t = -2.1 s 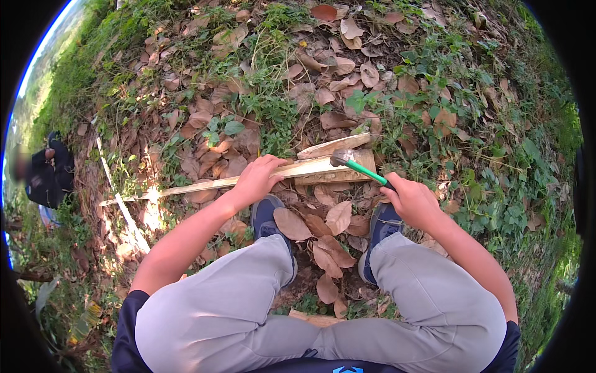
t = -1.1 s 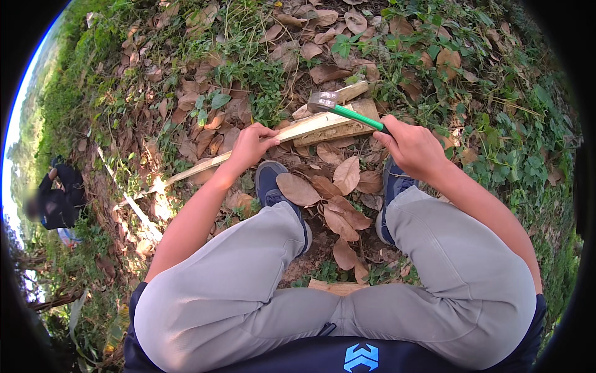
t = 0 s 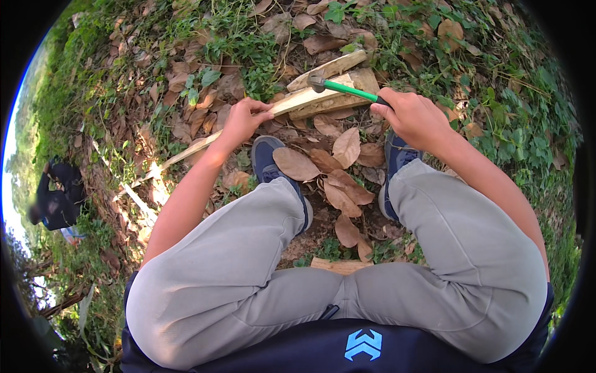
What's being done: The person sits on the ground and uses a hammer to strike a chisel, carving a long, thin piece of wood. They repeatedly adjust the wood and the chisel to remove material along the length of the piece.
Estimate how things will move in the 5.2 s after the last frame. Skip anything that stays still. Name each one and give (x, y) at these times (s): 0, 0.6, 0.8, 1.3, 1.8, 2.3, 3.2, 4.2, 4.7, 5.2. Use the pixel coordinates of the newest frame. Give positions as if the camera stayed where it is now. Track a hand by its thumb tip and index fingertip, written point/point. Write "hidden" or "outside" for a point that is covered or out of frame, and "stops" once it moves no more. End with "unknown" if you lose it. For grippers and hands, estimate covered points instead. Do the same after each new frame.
green-handled claw hammer: (348, 90) (357, 84) (371, 74) (382, 70) (348, 46) (345, 62) (354, 64) (390, 85) (390, 95) (390, 92)
short pointed wooden stake: (328, 70) (328, 70) (328, 70) (328, 70) (329, 71) (328, 79) (319, 82) stops
left hand: (272, 115)/(270, 105) (271, 116)/(269, 105) (272, 117)/(266, 106) (273, 127)/(266, 109) (276, 132)/(268, 116) (274, 134)/(267, 119) (280, 129)/(273, 112) (281, 120)/(277, 106) stops
right hand: (376, 106)/(390, 104) (382, 105)/(393, 107) (391, 95)/(397, 97) (400, 91)/(405, 92) (369, 56)/(363, 44) (369, 73)/(361, 63) (376, 69)/(371, 66) (409, 109)/(406, 107) (407, 119)/(407, 114) (407, 118)/(405, 117)

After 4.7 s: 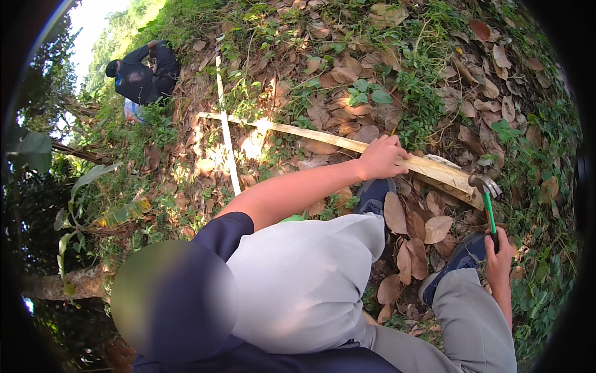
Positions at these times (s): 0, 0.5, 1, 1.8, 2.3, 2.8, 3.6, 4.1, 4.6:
green-handled claw hammer: (490, 211) (491, 209) (492, 208) (481, 202) (474, 198) (474, 200) (473, 206) (471, 206) (478, 205)
long thin wooden strip: (343, 142) (342, 140) (344, 141) (355, 145) stops
right hand: (489, 236)/(490, 232) (489, 236)/(487, 234) (491, 233)/(489, 244) (486, 231)/(486, 233) (482, 224)/(484, 222) (483, 225)/(485, 223) stops

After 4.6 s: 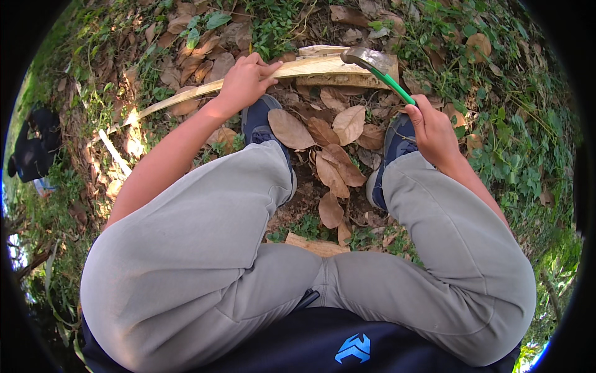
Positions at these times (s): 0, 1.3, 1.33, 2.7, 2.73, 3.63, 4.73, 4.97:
green-handled claw hammer: (389, 81) (392, 85) (394, 85) (401, 89) (402, 88) (393, 87) (395, 72) (379, 81)
long thin wooden strip: (217, 85) (218, 85) (219, 85) (202, 91) (202, 92) (216, 86) stops
right hand: (409, 106)/(410, 104) (410, 108)/(410, 108) (410, 108)/(410, 108) (416, 112)/(416, 110) (416, 112)/(416, 108) (412, 125)/(410, 109) (418, 108)/(414, 105) (409, 114)/(406, 112)

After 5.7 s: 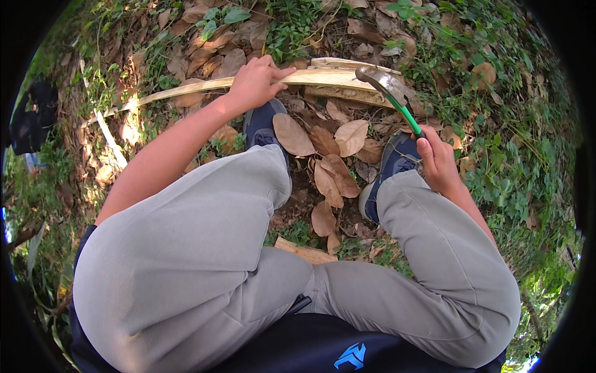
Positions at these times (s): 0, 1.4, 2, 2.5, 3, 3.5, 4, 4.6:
green-handled claw hammer: (398, 104) (400, 96) (411, 90) (399, 93) (398, 100) (399, 103) (414, 100) (415, 99)
long thin wooden strip: (225, 83) (225, 83) (226, 83) (226, 82) (226, 83) (224, 83) (210, 84) (212, 87)
right hand: (416, 138)/(413, 129) (419, 129)/(417, 130) (422, 126)/(417, 131) (417, 126)/(414, 128) (417, 129)/(414, 129) (420, 131)/(417, 130) (426, 127)/(423, 142) (420, 129)/(423, 136)

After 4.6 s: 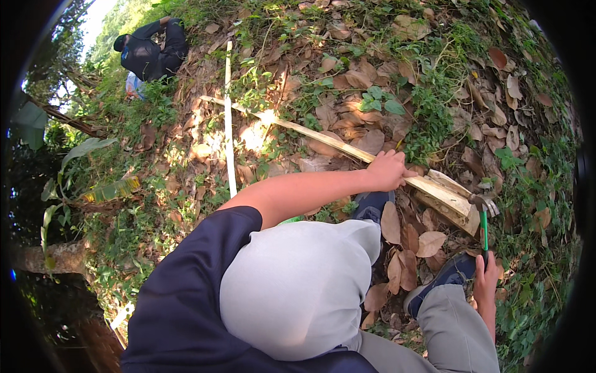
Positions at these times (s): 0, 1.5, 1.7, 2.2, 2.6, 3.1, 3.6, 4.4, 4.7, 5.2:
green-handled claw hammer: (485, 228) (479, 222) (465, 225) (465, 223) (467, 222) (465, 223) (464, 224) (467, 217) (476, 209) (472, 199)
long thin wooden strip: (345, 147) (353, 149) (354, 150) (354, 150) (358, 151) (355, 151) (355, 150) (353, 150) (360, 154) (368, 157)
left hand: (401, 182)/(413, 176) (399, 179)/(412, 172) (399, 180)/(413, 173) (398, 180)/(413, 172) (397, 178)/(413, 171) (397, 179)/(412, 170) (397, 179)/(413, 172) (396, 178)/(411, 171) (398, 182)/(412, 172) (424, 194)/(430, 183)
right hand: (479, 253)/(478, 260) (473, 254)/(473, 259) (465, 253)/(469, 255) (469, 253)/(471, 257) (470, 254)/(472, 258) (468, 253)/(469, 256) (466, 255)/(468, 259) (469, 251)/(469, 255) (480, 244)/(481, 237) (485, 223)/(487, 225)

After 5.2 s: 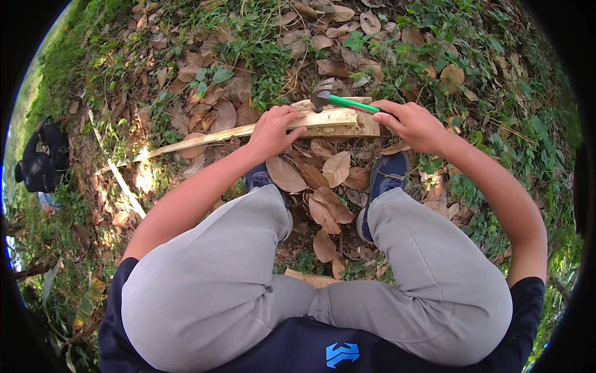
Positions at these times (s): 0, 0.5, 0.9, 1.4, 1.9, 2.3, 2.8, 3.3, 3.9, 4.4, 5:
green-handled claw hammer: (349, 104) (355, 120) (352, 119) (357, 117) (365, 111) (363, 116) (363, 120) (363, 120) (359, 121) (365, 119) (375, 119)
left hand: (303, 129)/(303, 116) (311, 125)/(306, 115) (310, 123)/(307, 114) (309, 124)/(308, 112) (308, 122)/(305, 116) (305, 122)/(304, 112) (304, 126)/(308, 114) (305, 126)/(310, 115) (304, 126)/(308, 114) (304, 128)/(306, 114) (288, 129)/(278, 115)
right hand: (378, 117)/(385, 117) (373, 137)/(384, 139) (370, 138)/(383, 140) (375, 135)/(385, 136) (381, 135)/(388, 136) (379, 136)/(385, 136) (375, 140)/(383, 139) (381, 140)/(384, 137) (379, 138)/(386, 140) (381, 138)/(386, 142) (388, 137)/(392, 144)

